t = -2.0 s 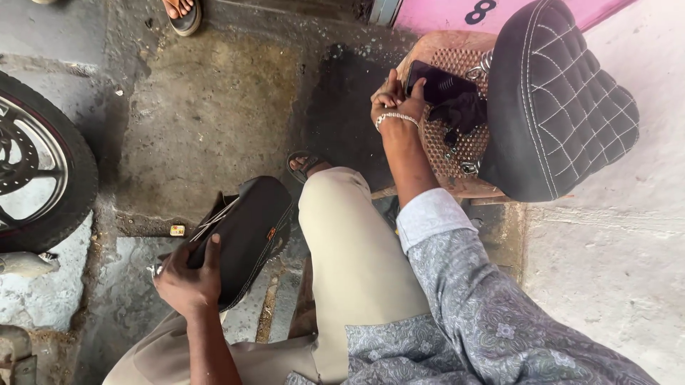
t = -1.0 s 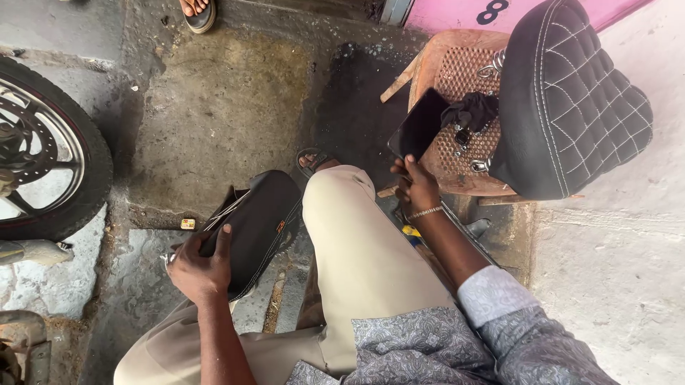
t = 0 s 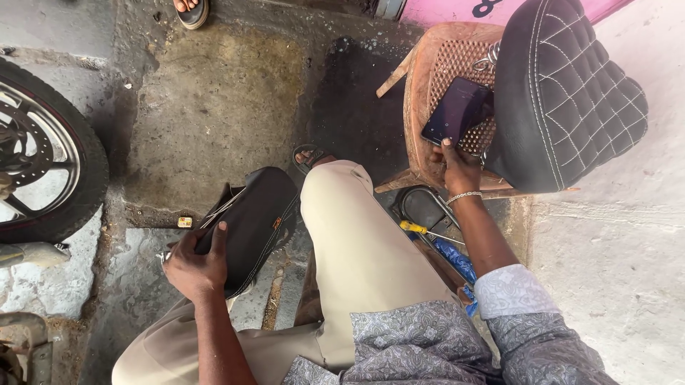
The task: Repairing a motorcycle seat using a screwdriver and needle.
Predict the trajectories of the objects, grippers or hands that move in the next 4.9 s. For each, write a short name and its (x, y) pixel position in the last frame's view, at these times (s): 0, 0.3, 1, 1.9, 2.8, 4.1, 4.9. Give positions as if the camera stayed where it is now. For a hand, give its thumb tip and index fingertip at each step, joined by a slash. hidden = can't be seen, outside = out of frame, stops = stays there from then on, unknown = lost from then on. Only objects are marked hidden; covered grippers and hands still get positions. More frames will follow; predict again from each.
black motorcycle seat with orange tag: (252, 227) (252, 225) (253, 225) (262, 216) (263, 218) (241, 217) (246, 210)
black smartphone: (456, 112) (456, 109) (453, 99) (487, 89) hidden hidden hidden
left hand: (225, 224)/(206, 232) (223, 223)/(207, 230) (226, 222)/(210, 230) (232, 207)/(232, 218) (232, 208)/(234, 217) (227, 202)/(221, 203) (217, 204)/(209, 200)
right hand: (444, 141)/(437, 150) (436, 152)/(438, 158) (429, 139)/(447, 124) (443, 116)/(479, 109) outside/(262, 382) (399, 72)/(389, 69) (511, 133)/(503, 128)

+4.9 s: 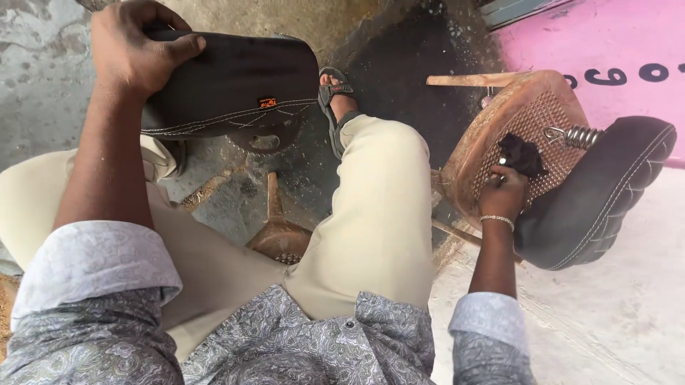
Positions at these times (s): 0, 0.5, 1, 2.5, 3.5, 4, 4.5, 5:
black motorcycle seat with orange tag: (225, 83) (226, 84) (210, 93) (199, 110) (198, 115) (200, 112) stops
yellow-handled screwdriver: hidden hidden hidden (441, 157) (212, 137) (228, 132) (246, 123) (156, 140)
left hand: (194, 50)/(183, 36) (189, 49)/(168, 30) (136, 65)/(133, 54) (178, 56)/(168, 56) (184, 81)/(181, 67) (182, 72)/(182, 63) (184, 75)/(185, 65) (172, 63)/(180, 52)
right hand: (496, 180)/(494, 172) (413, 269)/(413, 261) (377, 240)/(378, 237) (502, 158)/(526, 126) (262, 116)/(323, 103) (277, 118)/(345, 93) (290, 113)/(360, 95) (232, 119)/(242, 104)

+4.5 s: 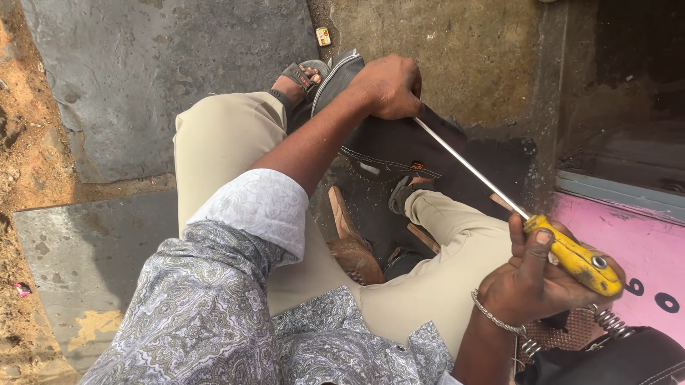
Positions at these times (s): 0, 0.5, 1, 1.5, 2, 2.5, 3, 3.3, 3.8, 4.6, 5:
yellow-handled screwdriver: (529, 219) (529, 211) (529, 219) (508, 214) (497, 209) (488, 224) (476, 224) (482, 222) (482, 233) (482, 230) (470, 233)
left hand: (415, 112)/(412, 102) (414, 98)/(414, 91) (421, 115)/(418, 112) (418, 102)/(415, 102) (416, 105)/(411, 105) (419, 109)/(410, 104) (416, 104)/(409, 97) (419, 97)/(408, 86) (411, 124)/(411, 107) (416, 119)/(411, 98) (414, 111)/(415, 93)
right hand: (542, 228)/(596, 254) (559, 227)/(604, 239) (554, 250)/(563, 213) (519, 234)/(518, 202) (497, 243)/(499, 212) (495, 243)/(495, 219) (484, 237)/(486, 216) (493, 237)/(480, 218) (494, 257)/(496, 229) (490, 246)/(512, 211) (481, 256)/(470, 242)

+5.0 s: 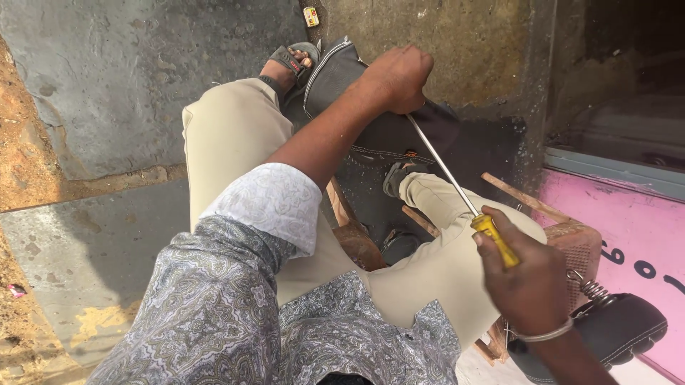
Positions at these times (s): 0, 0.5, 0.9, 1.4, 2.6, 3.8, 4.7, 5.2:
black motorcycle seat with orange tag: (385, 130) (386, 129) (393, 118) (399, 117) (406, 116) stops
yellow-handled screwdriver: (476, 215) (505, 203) (537, 164) (537, 117) (541, 111) (543, 102) (541, 117) (544, 124)
left hand: (417, 92)/(418, 74) (416, 94)/(418, 82) (426, 90)/(422, 68) (412, 86)/(403, 71) (415, 87)/(404, 72) (413, 88)/(398, 76) (413, 92)/(393, 75) (419, 91)/(401, 77)
right hand: (488, 237)/(476, 223) (529, 221)/(531, 201) (559, 209)/(554, 182) (555, 128)/(552, 116) (498, 95)/(525, 80) (504, 88)/(525, 85) (496, 102)/(501, 96) (508, 113)/(517, 102)

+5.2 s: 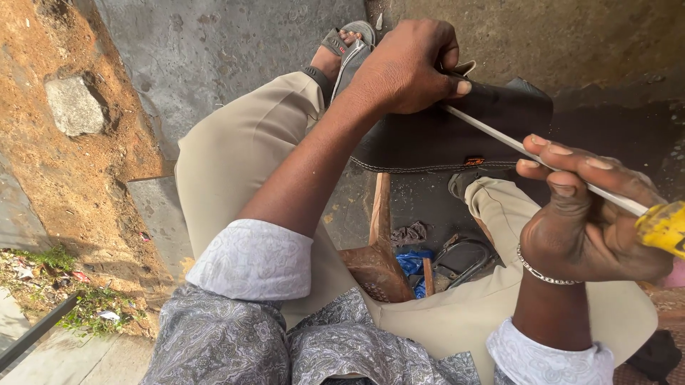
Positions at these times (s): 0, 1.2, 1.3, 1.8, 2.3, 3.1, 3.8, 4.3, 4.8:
black motorcycle seat with orange tag: (444, 128) (453, 123) (451, 122) (454, 122) (456, 134) (432, 104) (464, 70) (604, 78) (625, 72)
yellow-handled screwdriver: (626, 205) (662, 150) (654, 147) (655, 149) (545, 116) (501, 127) (507, 150) (578, 230) (602, 203)
left hand: (464, 89)/(438, 70) (457, 88)/(438, 69) (456, 86)/(437, 67) (452, 88)/(434, 68) (484, 94)/(487, 76) (434, 36)/(370, 10) (443, 66)/outside (449, 99)/outside (457, 33)/outside
right hand: (562, 171)/(584, 155) (671, 148)/outside (681, 143)/(674, 135) outside/(673, 142) (526, 130)/(543, 111) (457, 146)/(482, 122) (477, 174)/(491, 142) outside outside

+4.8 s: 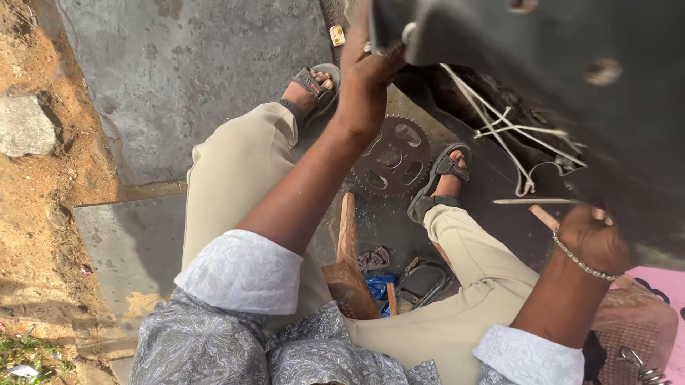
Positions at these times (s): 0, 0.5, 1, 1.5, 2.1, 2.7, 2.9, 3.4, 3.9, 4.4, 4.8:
black motorcycle seat with orange tag: (546, 91) (565, 103) (557, 106) (552, 105) (551, 100) (551, 101) (551, 101) (551, 107) (554, 110) (538, 103) (551, 108)
yellow-handled screwdriver: (541, 201) (564, 211) (561, 209) (558, 211) (554, 209) (554, 211) (554, 210) (557, 214) (553, 211) (542, 205) (546, 201)
left hand: (424, 55)/outside (421, 99)/(430, 40) (443, 85)/(427, 47) (439, 86)/(424, 36) (437, 95)/(423, 36) (448, 86)/(424, 21) (449, 90)/(435, 49) (439, 92)/(433, 62) (431, 84)/(427, 54) (435, 89)/(420, 56) (448, 95)/(446, 89)
right hand: (635, 191)/(638, 193) (655, 211)/(655, 218) (671, 222)/(656, 231) (663, 222)/(648, 230) (628, 208)/(635, 216) (624, 210)/(637, 218) (628, 209)/(638, 218) (647, 216)/(646, 219) (652, 219)/(641, 219) (646, 219)/(643, 190) (674, 206)/(667, 188)

